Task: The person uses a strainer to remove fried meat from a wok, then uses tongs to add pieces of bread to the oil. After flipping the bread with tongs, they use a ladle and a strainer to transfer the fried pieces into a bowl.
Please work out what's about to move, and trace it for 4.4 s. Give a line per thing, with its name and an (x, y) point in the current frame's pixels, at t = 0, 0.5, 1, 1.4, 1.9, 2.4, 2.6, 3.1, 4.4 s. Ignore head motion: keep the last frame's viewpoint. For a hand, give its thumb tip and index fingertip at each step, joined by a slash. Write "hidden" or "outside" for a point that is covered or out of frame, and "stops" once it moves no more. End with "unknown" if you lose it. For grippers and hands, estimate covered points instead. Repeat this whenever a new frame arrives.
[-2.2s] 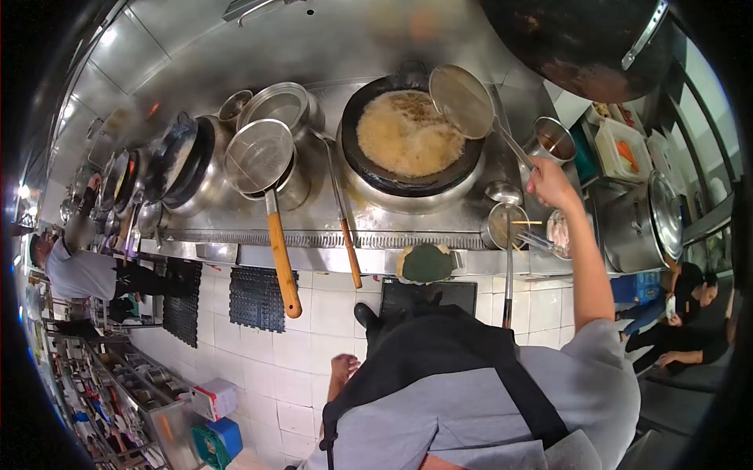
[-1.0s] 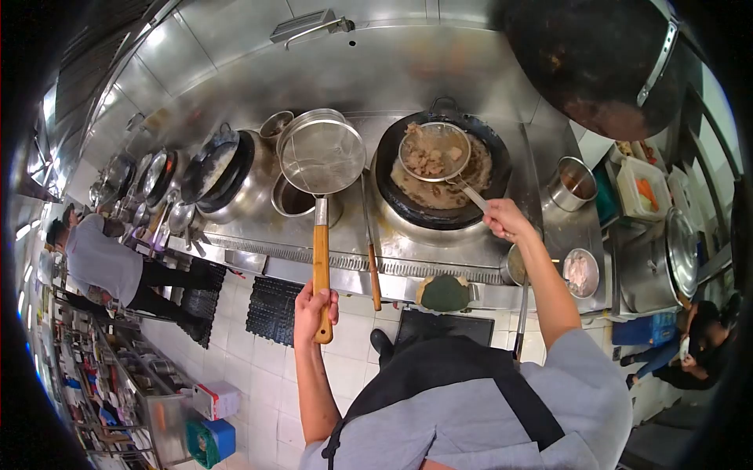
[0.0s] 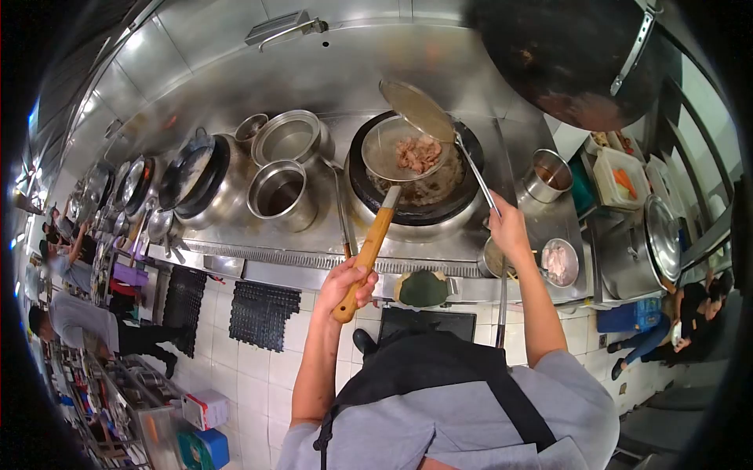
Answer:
mesh skimmer with metal handle: (419, 110) (465, 117) (466, 136) (425, 173) (406, 137) (293, 80) (250, 97) (315, 82) (553, 162)
large strainer with wooden handle: (401, 153) (277, 161) (271, 180) (269, 179) (269, 179) (255, 181) (261, 179) (274, 181) (274, 181)
brown fried meat pieces: (418, 154) (288, 159) (279, 177) (277, 178) (277, 178) (262, 181) (269, 178) (283, 181) (283, 181)
left hand: (362, 270)/(371, 262) (271, 278)/(275, 277) (254, 287)/(269, 286) (315, 345)/(323, 345) (316, 355)/(323, 357) (231, 278)/(246, 273) (228, 276)/(243, 273) (282, 335)/(282, 333) (558, 248)/(557, 244)
right hand: (495, 211)/(491, 193) (509, 194)/(505, 183) (513, 202)/(511, 194) (475, 212)/(480, 217) (439, 193)/(439, 198) (306, 126)/(304, 117) (261, 123)/(263, 118) (344, 139)/(341, 143) (561, 316)/(564, 310)

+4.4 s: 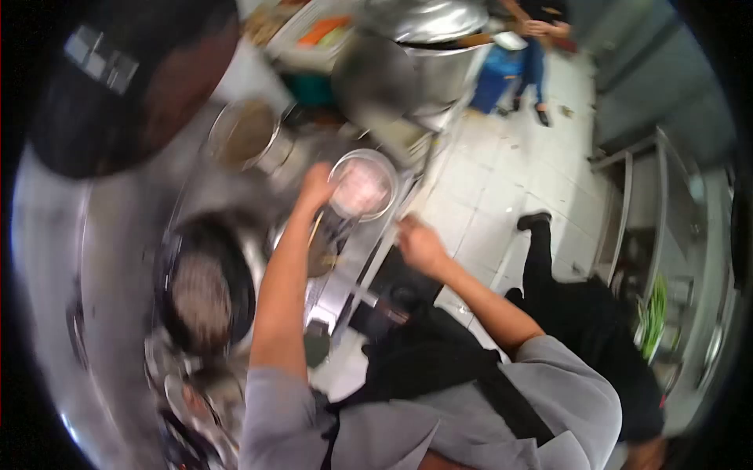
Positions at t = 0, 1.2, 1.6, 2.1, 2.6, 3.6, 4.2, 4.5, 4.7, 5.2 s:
flour-dusted steel bowl: (361, 184) (265, 396) (283, 374) (292, 373) (292, 373) (268, 403) (260, 398) (262, 406) (259, 407) (249, 400)
metal tongs: hidden (280, 378) (229, 357) (245, 322) (298, 351) (284, 370) (214, 326) (227, 354) (263, 379) (205, 331)
wok spatula with wooden handle: (244, 378) (244, 378) (244, 378) (247, 389) (241, 404) stops
pale floured food pieces: (361, 187) (265, 400) (286, 377) (298, 368) (298, 368) (271, 403) (266, 398) (267, 407) (263, 408) (255, 400)
left hand: (330, 181)/(327, 179) (280, 411)/(281, 418) (297, 389)/(297, 393) (299, 406)/(294, 405) (308, 403)/(308, 397) (288, 410)/(286, 404) (280, 407)/(280, 401) (282, 412)/(282, 409) (280, 415)/(280, 413) (270, 408)/(268, 402)
right hand: (402, 240)/(397, 230) (290, 385)/(272, 373) (250, 366)/(237, 355) (262, 329)/(247, 318) (303, 346)/(301, 343) (275, 374)/(262, 367) (229, 331)/(220, 321) (242, 361)/(229, 353) (264, 379)/(254, 375) (221, 333)/(210, 323)

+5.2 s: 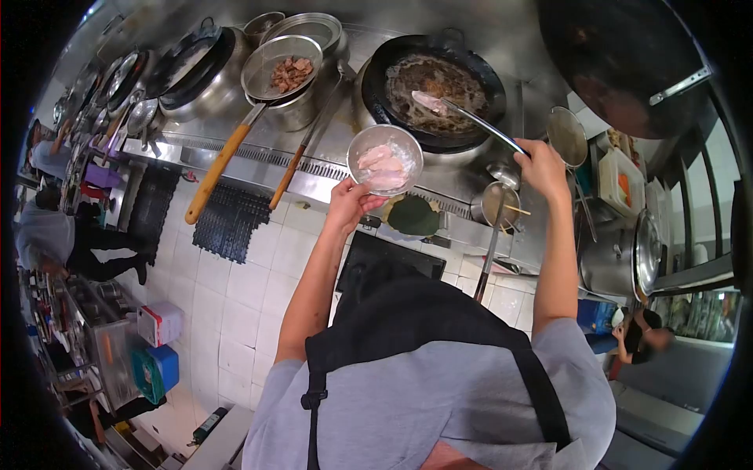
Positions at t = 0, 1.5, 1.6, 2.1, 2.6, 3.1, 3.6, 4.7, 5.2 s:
flour-dusted steel bowl: (385, 160) (371, 158) (368, 154) (374, 148) (373, 145) (380, 154) (377, 153) (415, 210) (415, 210)
metal tongs: (480, 122) (410, 179) (405, 171) (490, 119) (423, 148) (467, 87) (406, 159) (525, 209) (515, 236)
pale floured food pieces: (382, 167) (369, 170) (365, 162) (376, 157) (375, 152) (383, 160) (372, 151) (439, 88) (439, 88)
left hand: (367, 184)/(370, 181) (354, 181)/(356, 181) (353, 177)/(354, 177) (356, 171)/(358, 171) (358, 168)/(357, 170) (361, 175)/(365, 174) (357, 175)/(357, 179) (345, 195)/(347, 194) (237, 178)/(241, 172)
right hand: (519, 157)/(517, 143) (455, 185)/(448, 169) (457, 183)/(449, 168) (514, 141)/(519, 128) (468, 172)/(465, 155) (489, 111)/(496, 103) (454, 176)/(449, 157) (535, 224)/(539, 219) (494, 256)/(500, 250)

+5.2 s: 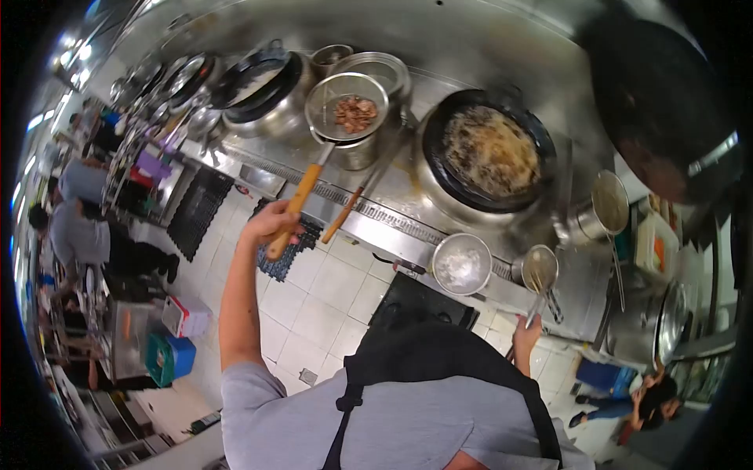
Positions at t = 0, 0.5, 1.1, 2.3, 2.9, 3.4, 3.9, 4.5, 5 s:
large strainer with wooden handle: (345, 112) (331, 82) (342, 106) stops
flour-dusted steel bowl: (461, 263) (461, 263) (461, 263) (309, 311) (208, 341) (179, 359) (133, 329) (100, 300) (87, 311)
long steel ladle: (538, 294) (393, 89) (349, 136) (211, 242) (132, 297) (103, 291) (93, 309) (91, 286) (94, 284)
brown fried meat pieces: (355, 114) (336, 85) (351, 100) (215, 178) (146, 282) (92, 299) (84, 316) (95, 326) (95, 326)
left hand: (299, 212)/(301, 206) (326, 200)/(323, 199) (324, 207)/(325, 207) (299, 335)/(302, 332) (210, 358)/(212, 356) (180, 366)/(182, 366) (131, 338)/(133, 336) (100, 309)/(102, 310) (89, 315)/(91, 315)
right hand: (525, 318)/(532, 312) (430, 173)/(438, 149) (374, 155)/(364, 155) (295, 255)/(283, 249) (163, 289)/(166, 291) (99, 289)/(102, 292) (89, 312)/(90, 311) (89, 285)/(89, 284) (102, 274)/(99, 274)

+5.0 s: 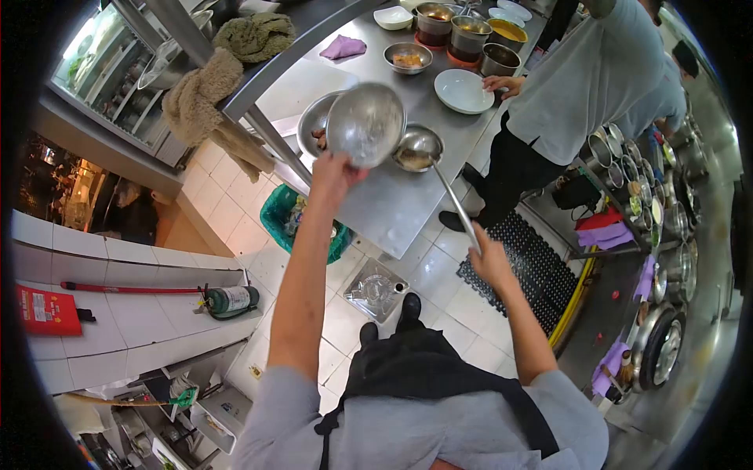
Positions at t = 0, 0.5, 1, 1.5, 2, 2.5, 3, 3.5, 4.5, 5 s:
flour-dusted steel bowl: (366, 125) (418, 119) (419, 105) (419, 105) (419, 105) (419, 105) hidden hidden hidden hidden
long steel ladle: (447, 190) (442, 219) (434, 214) (432, 210) (381, 251) (341, 366) outside hidden outside outside
steel bowl of orange-brown blocks: (407, 58) (407, 58) (406, 58) (410, 59) (326, 269) (319, 329) outside outside outside outside
steel bowl of floured yellow pieces: (416, 148) (416, 148) (416, 148) (391, 188) (372, 202) (335, 304) (441, 456) outside outside outside
left hand: (352, 156)/(356, 150) (394, 102)/(389, 94) (402, 76)/(402, 72) (397, 86)/(388, 83) (316, 295)/(315, 288) (314, 327)/(315, 320) outside outside outside outside
right hand: (473, 248)/(475, 223) (464, 294)/(467, 266) (462, 297)/(463, 266) (464, 290)/(464, 261) (422, 322)/(427, 295) (374, 424)/(382, 404) outside outside outside outside

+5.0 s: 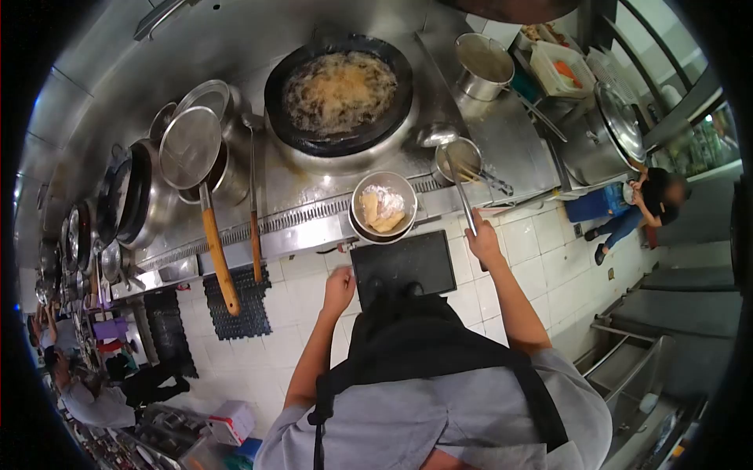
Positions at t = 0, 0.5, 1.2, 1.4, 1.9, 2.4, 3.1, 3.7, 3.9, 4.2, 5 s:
wok spatula with wooden handle: (253, 200) (254, 198) (339, 146) (423, 107) (409, 122) (368, 131) (367, 130) (365, 128) (370, 111) (258, 116) (131, 207)
pale floured food pieces: (344, 88) (344, 88) (344, 88) (344, 88) (340, 85) (304, 96) (325, 94) stops
left hand: (353, 279)/(349, 276) (265, 261)/(255, 258) (376, 271)/(384, 276) (344, 309)/(334, 309) (345, 331)/(344, 333) (330, 321)/(332, 322) (333, 323)/(335, 324) (337, 361)/(339, 361) (344, 379)/(343, 378) (317, 368)/(318, 366) (263, 379)/(265, 378)
right hand: (471, 229)/(477, 207) (424, 228)/(414, 213) (362, 206)/(350, 191) (452, 157)/(441, 141) (433, 143)/(432, 146) (388, 163)/(387, 165) (394, 186)/(383, 165) (387, 166)/(379, 150) (384, 167)/(377, 150) (252, 181)/(254, 175) (114, 240)/(117, 238)

